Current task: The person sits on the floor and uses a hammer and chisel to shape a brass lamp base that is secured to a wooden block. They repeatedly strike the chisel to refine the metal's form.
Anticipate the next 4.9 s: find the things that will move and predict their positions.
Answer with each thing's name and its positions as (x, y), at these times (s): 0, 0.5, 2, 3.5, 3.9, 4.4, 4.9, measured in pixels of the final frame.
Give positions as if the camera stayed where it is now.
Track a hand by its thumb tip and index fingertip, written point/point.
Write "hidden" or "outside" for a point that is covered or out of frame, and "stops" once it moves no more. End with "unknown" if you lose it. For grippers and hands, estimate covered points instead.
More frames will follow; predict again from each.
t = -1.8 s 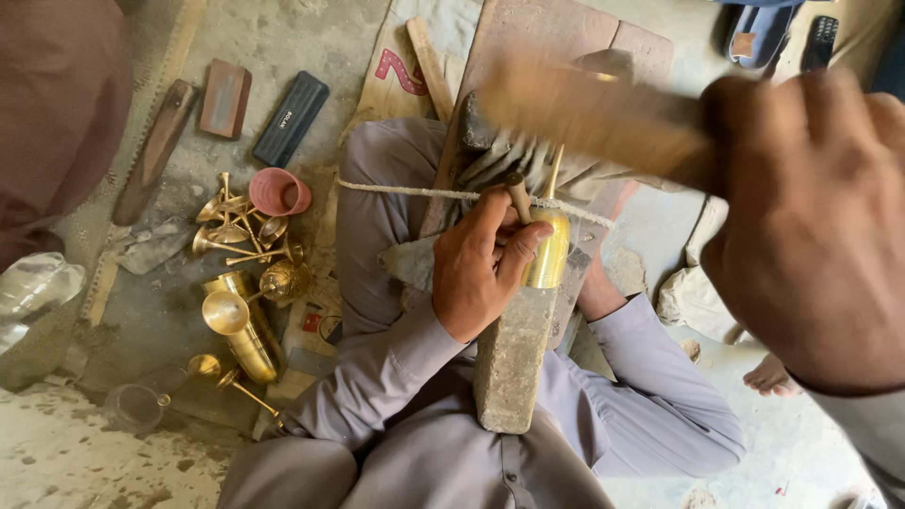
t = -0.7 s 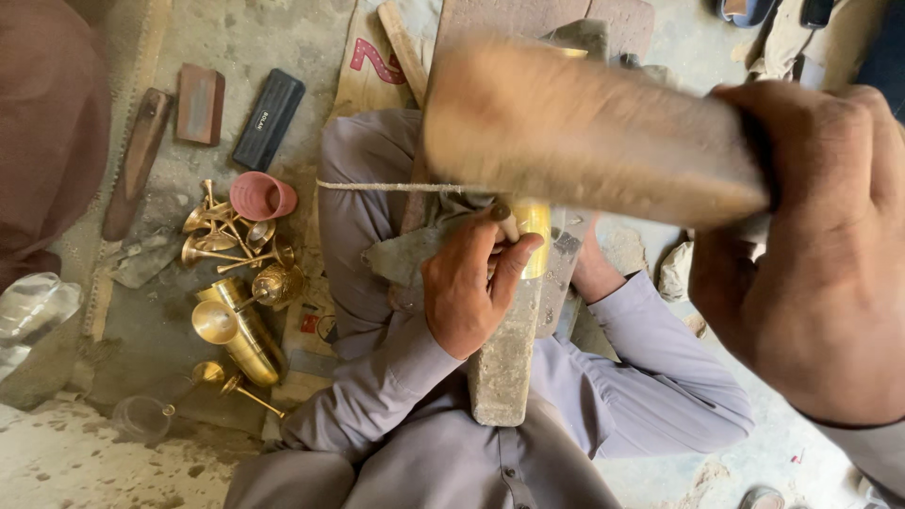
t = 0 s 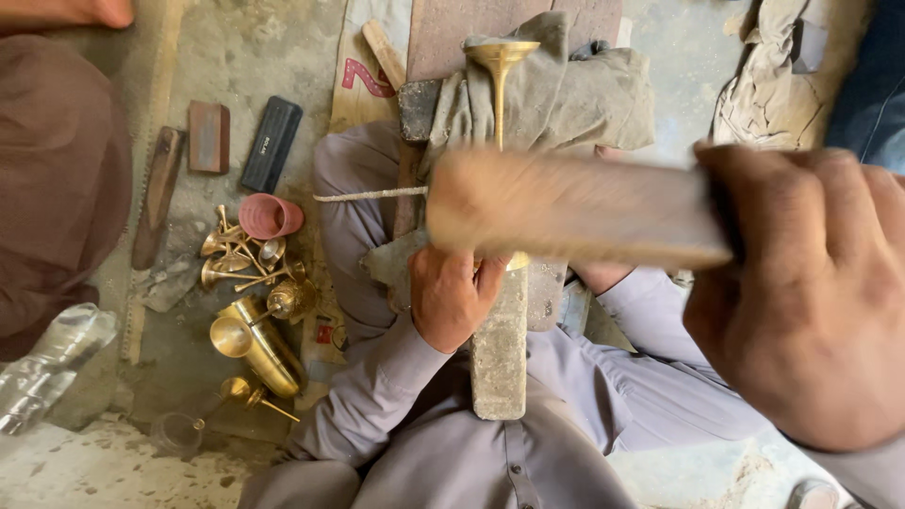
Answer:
flat wooden mallet: (615, 212) (748, 279) (710, 204) (744, 213) (724, 224) (789, 212) (789, 222)
small metal chisel: (459, 213) (446, 211) (600, 194) (611, 205) (605, 208) (592, 215) (517, 174)
left hand: (512, 244)/(496, 220) (476, 226)/(448, 205) (593, 229)/(598, 179) (594, 228)/(613, 192) (586, 234)/(605, 197) (580, 241)/(585, 205) (544, 197)/(522, 188)
right hand: (726, 227)/(707, 141) (702, 312)/(733, 318) (734, 218)/(730, 189) (705, 266)/(733, 232) (712, 268)/(741, 226) (746, 258)/(789, 242) (778, 258)/(819, 230)

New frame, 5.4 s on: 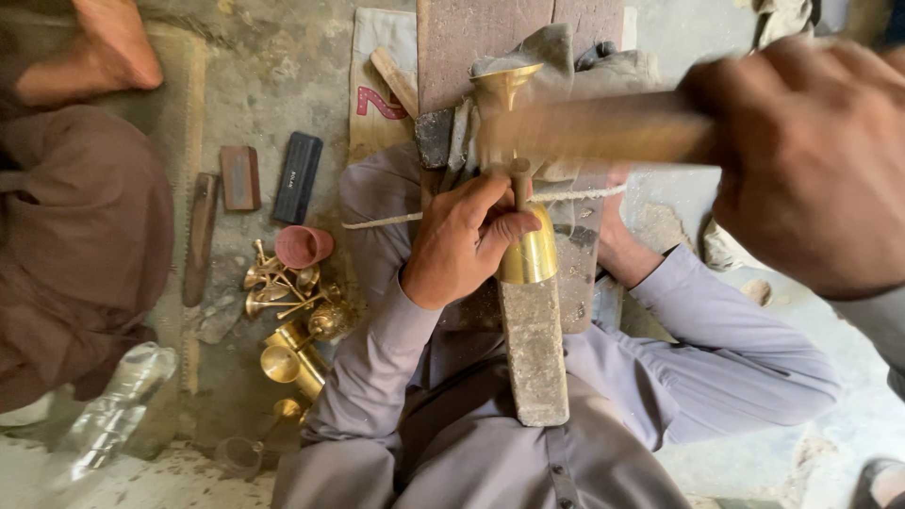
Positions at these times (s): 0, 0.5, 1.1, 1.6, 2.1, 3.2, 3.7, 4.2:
flat wooden mallet: (636, 130) (592, 118) (561, 152) (616, 197) (633, 225) (564, 206) (542, 221) (540, 220)
small metal chisel: (522, 189) (494, 207) (486, 226) hidden hidden hidden (325, 318) (353, 321)
white rope: (537, 198) (537, 198) (537, 198) (537, 198) (537, 198) (490, 135) (549, 159) (495, 204)
left hand: (541, 220)/(517, 195) (518, 221)/(498, 214) (515, 232)/(498, 232) (529, 248)/(509, 233) (515, 230)/(511, 210) (357, 274)/(343, 250) (351, 308)/(335, 304) (376, 320)/(363, 307)
right hand: (727, 126)/(709, 85) (705, 111)/(661, 53) (694, 141)/(631, 81) (754, 195)/(690, 120) (745, 236)/(713, 172) (539, 262)/(618, 241) (531, 280)/(603, 254) (515, 286)/(587, 251)

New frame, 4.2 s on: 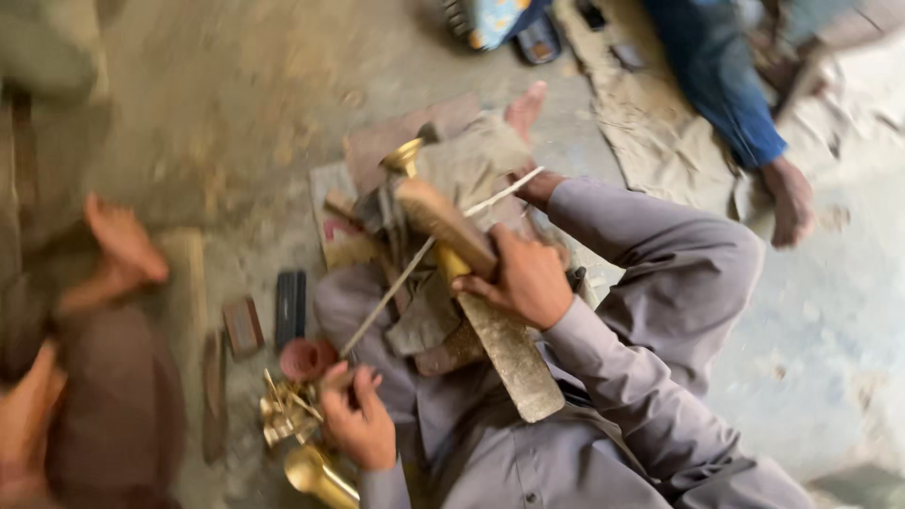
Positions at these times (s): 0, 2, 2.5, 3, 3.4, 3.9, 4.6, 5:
flat wooden mallet: (455, 233) (540, 111) (587, 178) (633, 231) (691, 205) (507, 146) (439, 178) (421, 201)
small metal chisel: (344, 378) (431, 217) (456, 227) (474, 246) (392, 240) (422, 236) (417, 265) (422, 257)
white rope: (428, 246) (422, 271) stops
left hand: (364, 369)/(350, 363) (445, 237)/(424, 211) (462, 255)/(442, 210) (453, 259)/(459, 223) (419, 241)/(402, 232) (437, 244)/(419, 229) (432, 256)/(423, 257) (436, 263)/(418, 261)
right hand: (458, 287)/(497, 244) (580, 166)/(558, 119) (622, 205)/(596, 161) (636, 244)/(619, 204) (670, 232)/(667, 199) (544, 175)/(518, 142) (470, 160)/(431, 140) (463, 184)/(430, 154)

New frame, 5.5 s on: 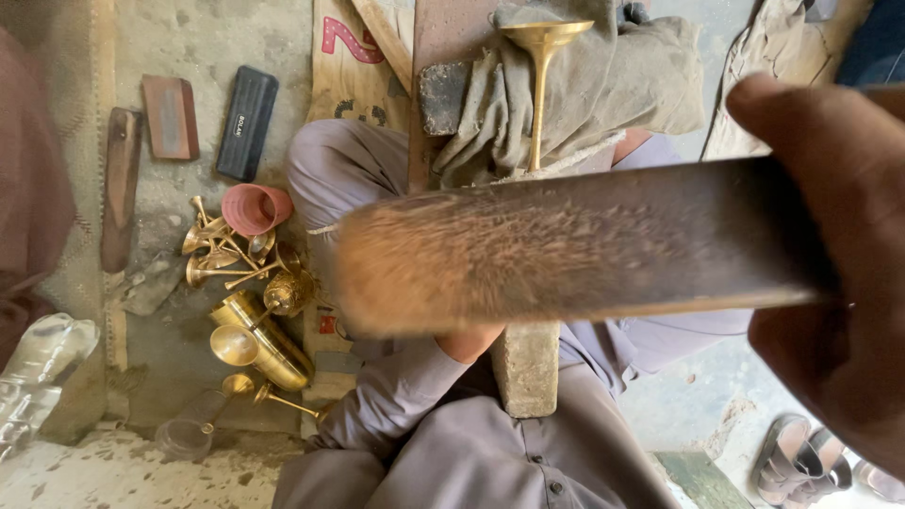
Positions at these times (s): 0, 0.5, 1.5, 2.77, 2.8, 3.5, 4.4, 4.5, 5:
flat wooden mallet: (622, 243) (740, 169) (796, 377) (722, 283) (746, 283) (676, 279) (575, 263) (555, 253) (629, 254)
small metal chisel: (540, 229) (558, 222) (645, 309) (602, 257) (604, 255) (461, 253) hidden hidden hidden
left hand: (530, 261)/(505, 231) (565, 257)/(560, 214) (586, 277)/(612, 281) (562, 246)/(619, 231) (560, 247)/(616, 229) (519, 260)/(497, 242) (513, 261)/(504, 233) (513, 259)/(509, 235) (520, 269)/(505, 239)
right hand: (738, 250)/(748, 126) (815, 222)/(796, 164) (722, 309)/(790, 311) (747, 307)/(763, 289) (747, 307)/(763, 289) (727, 300)/(766, 231) (639, 244)/(645, 173) (655, 242)/(657, 175) (666, 264)/(704, 202)

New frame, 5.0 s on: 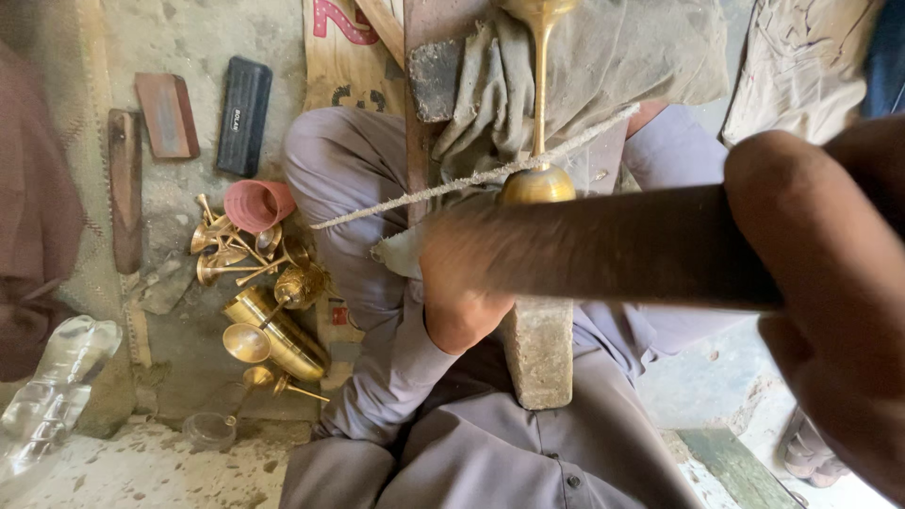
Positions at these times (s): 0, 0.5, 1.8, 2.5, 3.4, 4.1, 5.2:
flat wooden mallet: (636, 247) (655, 257) (674, 230) (851, 147) (743, 251) (734, 164) (715, 192)
small metal chisel: hidden hidden (476, 230) (606, 176) (638, 219) (568, 189) (598, 203)
left hand: (529, 259)/(512, 228) (538, 258)/(522, 225) (510, 247)/(484, 227) (609, 215)/(605, 161) (594, 220)/(634, 203) (584, 217)/(577, 169) (606, 231)/(605, 177)
right hand: (678, 257)/(720, 187) (686, 288)/(765, 223) (622, 269)/(656, 236) (765, 232)/(789, 218) (752, 263)/(782, 244) (801, 216)/(812, 161) (794, 226)/(800, 178)

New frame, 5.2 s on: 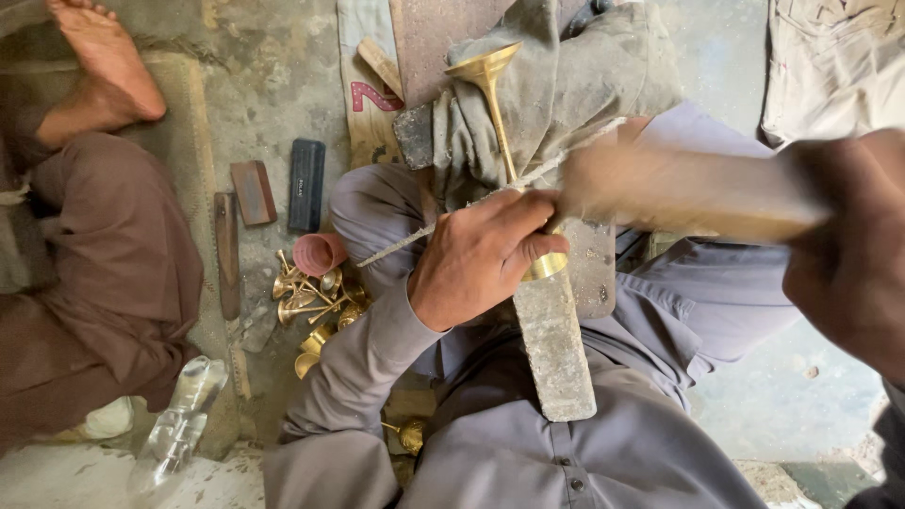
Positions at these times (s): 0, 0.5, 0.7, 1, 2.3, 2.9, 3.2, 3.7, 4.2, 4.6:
flat wooden mallet: (714, 195) (791, 309) (759, 382) (807, 389) (620, 189) (448, 225) (361, 257) (534, 204) (694, 174) (893, 168)
small metal chisel: (554, 222) (610, 271) (602, 300) (598, 306) (509, 235) (489, 262) (490, 258) (493, 253) (527, 222) (506, 212)
left hand: (567, 247)/(557, 199) (562, 263)/(611, 254) (553, 274)/(600, 280) (547, 275)/(590, 283) (526, 256)/(512, 229) (490, 257)/(476, 246) (500, 266)/(471, 271) (516, 264)/(504, 251) (543, 247)/(532, 221) (533, 225)/(521, 182)
right hand: (810, 221)/(802, 170) (733, 294)/(784, 275) (739, 305)/(790, 300) (709, 331)/(750, 304) (725, 211)/(705, 143) (512, 212)/(579, 186) (461, 219)/(414, 140) (656, 189)/(608, 123) (767, 208)/(762, 136) (812, 219)/(847, 164)

